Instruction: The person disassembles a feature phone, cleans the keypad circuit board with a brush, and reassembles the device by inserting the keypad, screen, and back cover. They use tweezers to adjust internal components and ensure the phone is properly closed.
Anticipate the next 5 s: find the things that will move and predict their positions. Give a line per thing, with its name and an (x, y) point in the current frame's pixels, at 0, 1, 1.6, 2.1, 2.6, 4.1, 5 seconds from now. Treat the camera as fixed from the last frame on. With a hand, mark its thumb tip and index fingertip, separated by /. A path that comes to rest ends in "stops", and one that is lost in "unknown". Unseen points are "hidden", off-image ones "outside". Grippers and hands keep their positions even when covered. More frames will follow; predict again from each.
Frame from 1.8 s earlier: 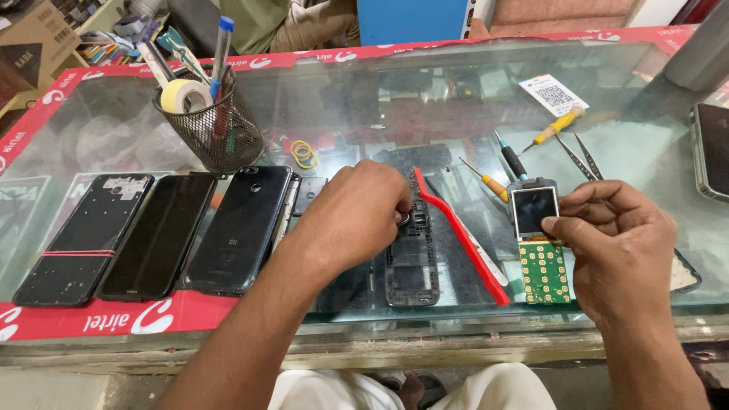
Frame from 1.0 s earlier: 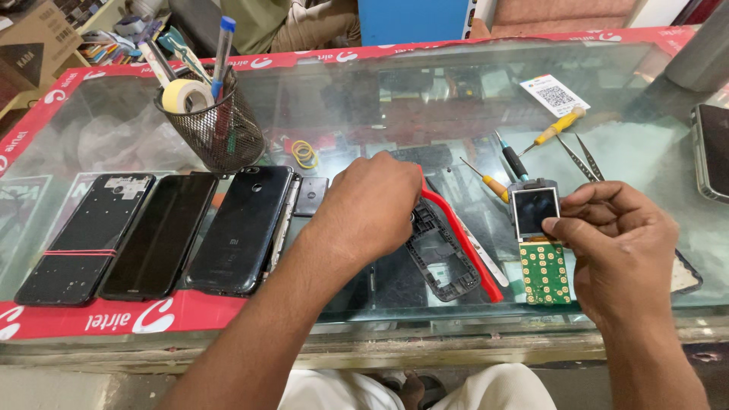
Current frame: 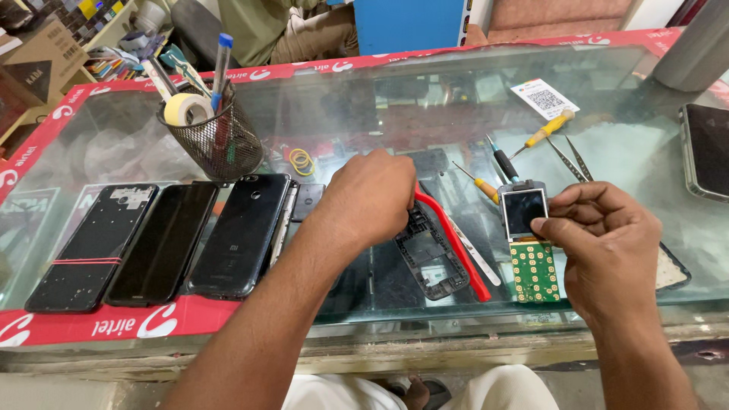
green circuit board with screen: (530, 243) (529, 243) (534, 241) (540, 240) (551, 231) (418, 251) (403, 260)
black feature phone body housing: (427, 248) (410, 255) (410, 255) (410, 255) (410, 255) (410, 255) (402, 264)
left hand: (393, 208)/(394, 202) (396, 264)/(402, 247) (409, 318)/(400, 289) (356, 294)/(348, 275) (394, 317)/(370, 283) (404, 316)/(377, 271) (377, 230)/(391, 214)
right hand: (545, 221)/(556, 201) (544, 221)/(554, 202) (548, 219)/(558, 204) (554, 219)/(565, 205) (569, 212)/(589, 194) (409, 234)/(421, 211) (415, 310)/(418, 270)

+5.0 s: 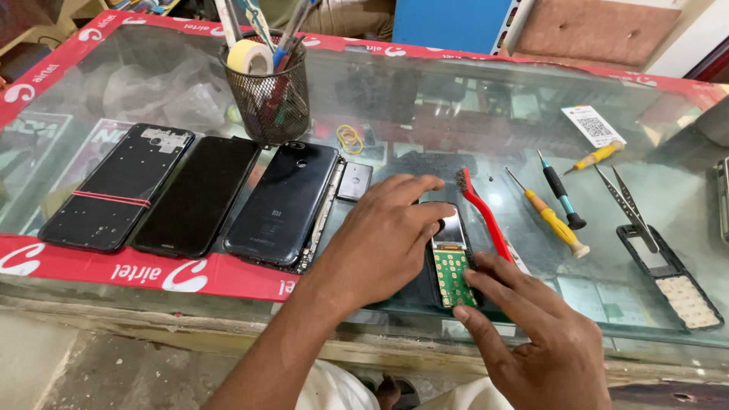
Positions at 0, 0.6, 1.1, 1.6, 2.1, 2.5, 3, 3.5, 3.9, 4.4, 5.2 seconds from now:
phone front cover with keypad: (670, 277) (670, 277) (670, 277) (670, 277) (670, 277) (670, 277) (670, 277) (670, 277) (661, 277) (720, 321) (447, 387)
left hand: (436, 223)/(452, 210) (440, 238)/(441, 221) (441, 240)/(440, 223) (443, 238)/(446, 212) (441, 237)/(434, 216) (428, 218)/(439, 206) (319, 260)/(335, 238) (382, 304)/(387, 279) (391, 317)/(378, 290) (392, 314)/(379, 289) (421, 369)/(414, 331)
right hand: (459, 310)/(469, 271) (466, 315)/(465, 289) (451, 310)/(469, 290) (449, 311)/(465, 290) (447, 311)/(469, 291) (446, 312)/(470, 292) (454, 315)/(472, 289) (476, 327)/(493, 292) (651, 323)/(696, 304) (668, 373)/(682, 351) (454, 393)/(470, 345)

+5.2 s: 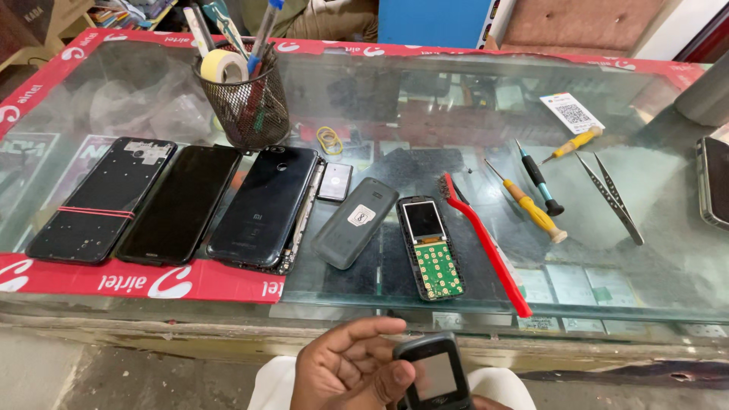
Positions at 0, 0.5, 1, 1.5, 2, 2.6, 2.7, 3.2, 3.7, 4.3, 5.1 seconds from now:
black feature phone body housing: (431, 249) (431, 249) (431, 249) (434, 252) (437, 255) (438, 257) (429, 239) (449, 199) (435, 220) (443, 233) (437, 235)
phone front cover with keypad: (435, 378) (460, 298) (442, 249) (433, 249) (436, 253) (438, 258) (430, 241) (452, 204) (438, 224) (447, 236) (441, 240)
left hand: (410, 363)/(404, 326) (426, 283)/(416, 236) (379, 223)/(409, 179) (386, 227)/(421, 190) (397, 223)/(420, 198) (413, 209)/(422, 176) (413, 203)/(397, 152) (454, 209)/(446, 171) (457, 231)/(448, 197) (482, 242)/(462, 211) (441, 257)/(438, 215)
right hand: (449, 386)/(463, 337) (463, 367)/(493, 306) (461, 314)/(475, 261) (444, 311)/(461, 268) (444, 318)/(455, 281) (452, 314)/(466, 290) (445, 293)/(470, 266) (450, 217)/(442, 201) (439, 233)/(434, 206) (448, 238)/(442, 218) (466, 237)/(465, 217)

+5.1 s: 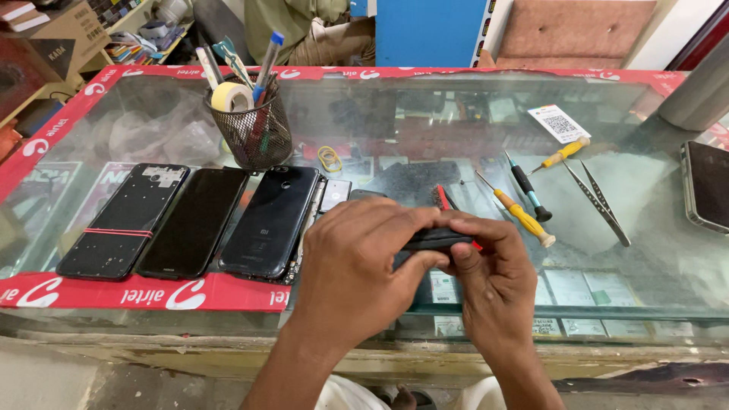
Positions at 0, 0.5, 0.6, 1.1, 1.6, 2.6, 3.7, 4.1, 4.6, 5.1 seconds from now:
black feature phone body housing: (433, 240) (435, 239) (415, 236) (408, 242) (404, 239) (411, 234) (426, 249) (425, 247) (419, 249) (422, 237)
phone front cover with keypad: (433, 243) (435, 241) (415, 242) (408, 247) (404, 245) (411, 238) (427, 254) (426, 253) (419, 253) (422, 241)
left hand: (436, 260)/(431, 220) (430, 253)/(419, 230) (419, 260)/(401, 225) (415, 263)/(397, 231) (405, 258)/(387, 235) (392, 257)/(382, 227) (414, 267)/(412, 233) (417, 266)/(407, 240) (413, 268)/(397, 238) (397, 258)/(382, 228)
right hand: (461, 241)/(460, 222) (447, 247)/(445, 222) (453, 246)/(449, 224) (436, 247)/(430, 227) (433, 245)/(430, 229) (447, 231)/(433, 217) (474, 262)/(466, 238) (437, 264)/(441, 242) (465, 254)/(455, 235) (454, 243)/(463, 218)

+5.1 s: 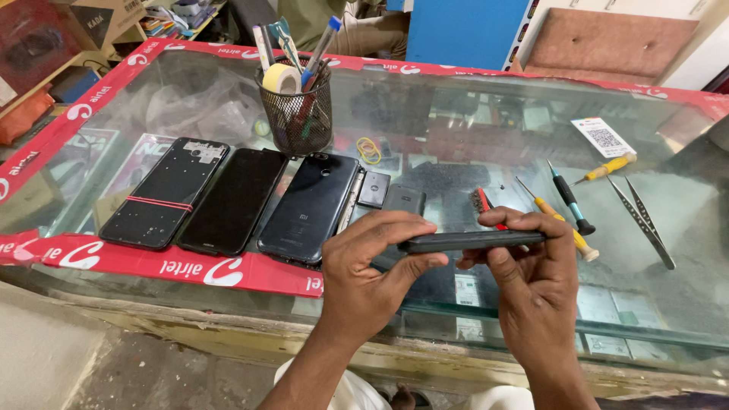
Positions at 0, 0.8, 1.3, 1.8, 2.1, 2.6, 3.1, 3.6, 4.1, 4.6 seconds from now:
black feature phone body housing: (472, 239) (457, 244) (449, 252) (456, 243) (473, 235) (470, 228) (479, 226) (468, 244) (452, 259) (450, 255)
phone front cover with keypad: (472, 243) (457, 249) (449, 256) (458, 247) (473, 238) (470, 228) (481, 226) (468, 247) (452, 262) (450, 258)
left hand: (447, 258)/(433, 225) (457, 271)/(437, 248) (446, 263)/(439, 232) (463, 253)/(451, 222) (493, 244)/(481, 215) (472, 240)/(456, 206) (481, 258)/(464, 226) (460, 248)/(461, 219) (458, 266)/(441, 250) (446, 262)/(433, 240)
right hand: (504, 248)/(514, 224) (447, 272)/(453, 246) (441, 270)/(447, 249) (442, 268)/(450, 250) (455, 264)/(461, 251) (476, 244)/(488, 203) (491, 237)/(481, 196) (471, 251)/(470, 223) (461, 268)/(464, 246) (474, 262)/(478, 243)

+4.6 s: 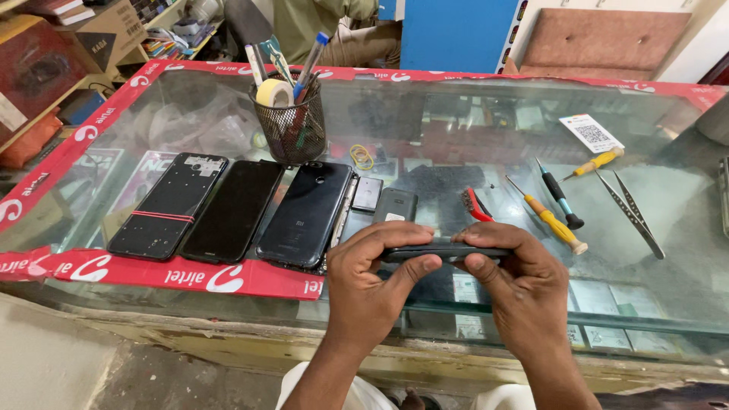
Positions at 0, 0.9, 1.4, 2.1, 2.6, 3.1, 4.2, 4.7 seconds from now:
black feature phone body housing: (444, 252) (464, 234) (469, 209) (468, 208) (465, 209) (463, 209) (451, 206) (435, 213)
phone front cover with keypad: (444, 255) (464, 239) hidden hidden hidden hidden hidden hidden
red cleaning brush: (478, 210) (478, 210) (478, 210) (478, 210) (478, 210) (478, 210) (478, 210) (521, 249)
small phone battery: (367, 194) (367, 194) (367, 194) (367, 186) (462, 217) (469, 212) hidden hidden
left hand: (439, 258)/(426, 237) (445, 270)/(434, 233) (393, 240)/(386, 215) (352, 203)/(373, 168) (456, 201)/(459, 189) (458, 202)/(475, 169) (440, 191)/(453, 188) (421, 196)/(443, 183)
right hand: (468, 259)/(472, 239) (491, 230)/(508, 197) (473, 219)/(476, 178) (549, 193)/(462, 181) (541, 195)/(460, 184) (531, 196)/(464, 185) (558, 234)/(560, 219) (526, 271)/(536, 255)

